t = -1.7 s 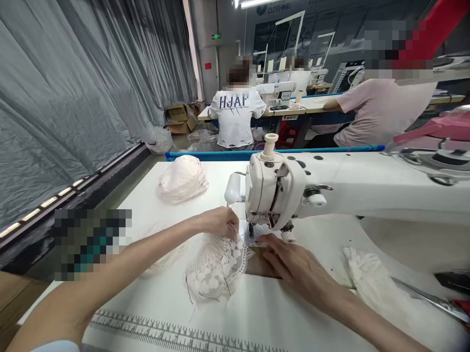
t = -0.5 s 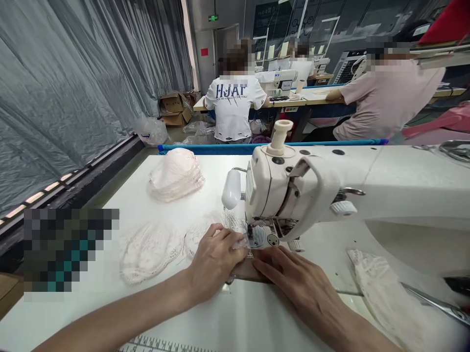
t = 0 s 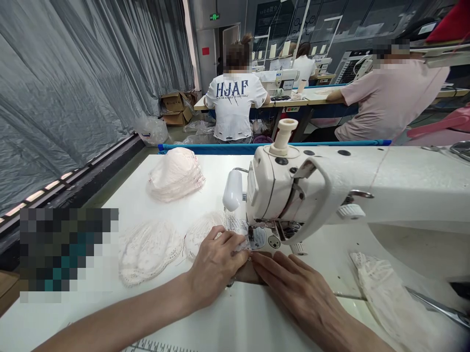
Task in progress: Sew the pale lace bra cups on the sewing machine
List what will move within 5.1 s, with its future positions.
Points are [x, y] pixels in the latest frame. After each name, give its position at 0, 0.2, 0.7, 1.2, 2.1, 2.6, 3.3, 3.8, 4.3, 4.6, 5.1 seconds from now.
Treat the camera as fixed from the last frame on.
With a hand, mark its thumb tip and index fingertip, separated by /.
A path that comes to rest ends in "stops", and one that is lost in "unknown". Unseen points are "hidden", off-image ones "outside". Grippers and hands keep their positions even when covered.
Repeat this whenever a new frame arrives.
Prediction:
pale lace bra cup: [210, 230] [209, 230] [213, 225] [217, 217] [219, 220] [221, 235] [219, 243] [221, 244] [221, 244] [221, 239] [215, 232]
left hand: [243, 252]/[250, 252] [243, 253]/[250, 254] [247, 248]/[251, 245] [244, 239]/[253, 238] [251, 250]/[257, 253] [253, 268]/[258, 272] [252, 275]/[252, 287] [252, 282]/[260, 287] [255, 283]/[262, 285] [250, 275]/[259, 271] [248, 263]/[255, 261]
right hand: [271, 274]/[254, 268] [272, 274]/[256, 269] [272, 266]/[253, 261] [276, 259]/[253, 249] [278, 263]/[255, 255] [281, 249]/[262, 238] [279, 245]/[257, 235] [282, 248]/[259, 235] [283, 248]/[259, 235] [283, 248]/[260, 235] [279, 264]/[257, 262]

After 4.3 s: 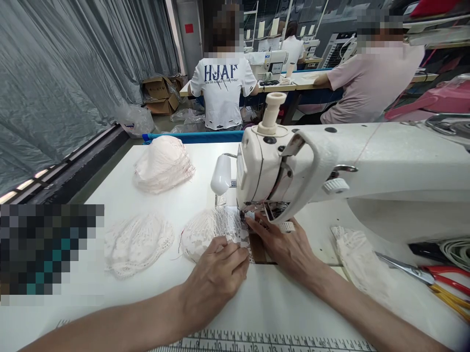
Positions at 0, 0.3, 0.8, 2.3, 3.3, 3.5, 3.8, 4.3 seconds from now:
pale lace bra cup: [213, 230] [213, 225] [208, 220] [211, 205] [250, 259] [261, 274] [356, 271] [372, 278]
pale lace bra cup: [361, 262] [361, 262] [361, 262] [361, 262] [361, 262] [370, 266] outside [251, 324]
left hand: [247, 263]/[253, 263] [242, 256]/[250, 251] [239, 245]/[246, 243] [233, 231]/[245, 226] unknown
right hand: [272, 229]/[250, 219] [272, 228]/[251, 218] [268, 243]/[248, 243] [265, 236]/[246, 230] [334, 320]/[337, 286] [372, 279]/[371, 279] unknown

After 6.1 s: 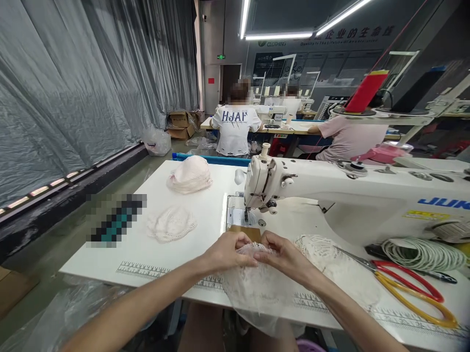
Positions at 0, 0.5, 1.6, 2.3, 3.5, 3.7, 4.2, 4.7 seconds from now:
pale lace bra cup: [257, 284] [256, 285] [252, 251] [255, 228] [253, 228] [255, 229] [256, 226] [256, 224]
left hand: [260, 263]/[254, 249] [254, 261]/[251, 255] [246, 230]/[249, 235] [248, 227]/[246, 228] [246, 234]/[242, 235] [251, 243]/[248, 236] [250, 241]/[248, 243] [248, 239]/[251, 243]
right hand: [254, 251]/[271, 253] [259, 248]/[273, 262] [260, 232]/[256, 235] [255, 246]/[252, 233] [251, 233]/[251, 232] [253, 237]/[253, 235] [260, 241]/[255, 244] [263, 241]/[255, 246]

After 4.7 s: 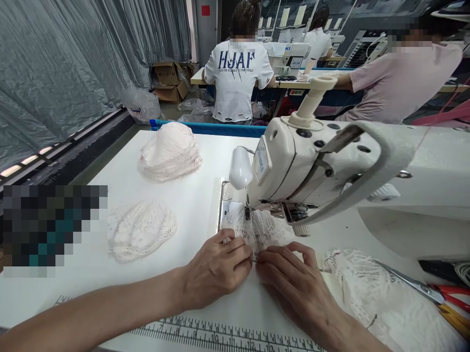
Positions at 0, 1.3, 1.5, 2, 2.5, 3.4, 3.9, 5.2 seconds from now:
pale lace bra cup: [261, 235] [246, 216] [246, 216] [247, 216] [248, 215] [208, 268] [215, 322] [215, 297]
left hand: [248, 259]/[252, 262] [239, 224]/[251, 221] [240, 226]/[252, 223] [240, 232]/[248, 232] [236, 223]/[247, 222] [200, 316]/[210, 321] [229, 270]/[257, 276] [235, 239]/[243, 236]
right hand: [273, 269]/[258, 272] [262, 235]/[262, 228] [263, 235]/[259, 222] [264, 251]/[257, 234] [268, 237]/[260, 227] [260, 293]/[240, 287] [265, 323]/[246, 311] [272, 273]/[259, 271]

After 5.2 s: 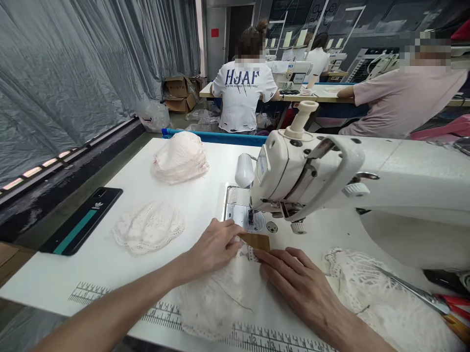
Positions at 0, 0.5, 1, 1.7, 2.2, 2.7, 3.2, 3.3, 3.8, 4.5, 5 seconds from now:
pale lace bra cup: [219, 291] [220, 280] [228, 268] [229, 220] [225, 215] [221, 206] [222, 201] [223, 198] [220, 198] [227, 302] outside
left hand: [239, 239]/[247, 237] [239, 231]/[243, 229] [230, 237]/[237, 242] [237, 206]/[236, 215] [237, 207]/[239, 219] [243, 232]/[247, 238] [244, 226]/[249, 229] [243, 223]/[249, 225] [213, 214]/[215, 209] [216, 332]/[218, 327] outside
right hand: [273, 271]/[262, 270] [274, 268]/[262, 270] [275, 263]/[256, 262] [255, 253]/[251, 237] [255, 253]/[251, 238] [259, 255]/[251, 243] [258, 254]/[252, 239] [257, 254]/[252, 240] [258, 257]/[251, 250] [250, 324]/[254, 321] outside

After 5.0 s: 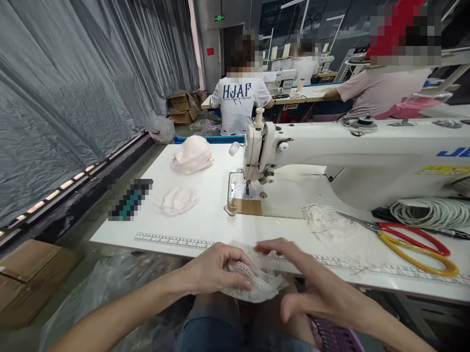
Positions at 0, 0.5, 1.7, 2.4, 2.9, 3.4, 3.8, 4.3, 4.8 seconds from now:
pale lace bra cup: [255, 275] [248, 317] [240, 313] [233, 309] [237, 310] [274, 219] [265, 223] [264, 228] [262, 228]
left hand: [256, 287]/[256, 275] [256, 327]/[249, 312] [244, 304]/[239, 308] [237, 317]/[235, 308] [250, 323]/[238, 311] [260, 222]/[256, 223] [248, 215]/[250, 220] [243, 214]/[251, 217] [242, 213]/[252, 216]
right hand: [279, 288]/[266, 246] [256, 302]/[264, 322] [254, 324]/[255, 325] [242, 316]/[249, 321] [246, 318]/[254, 318] [290, 219]/[293, 225] [269, 253]/[262, 237] [262, 202]/[256, 201] [265, 207]/[258, 209]

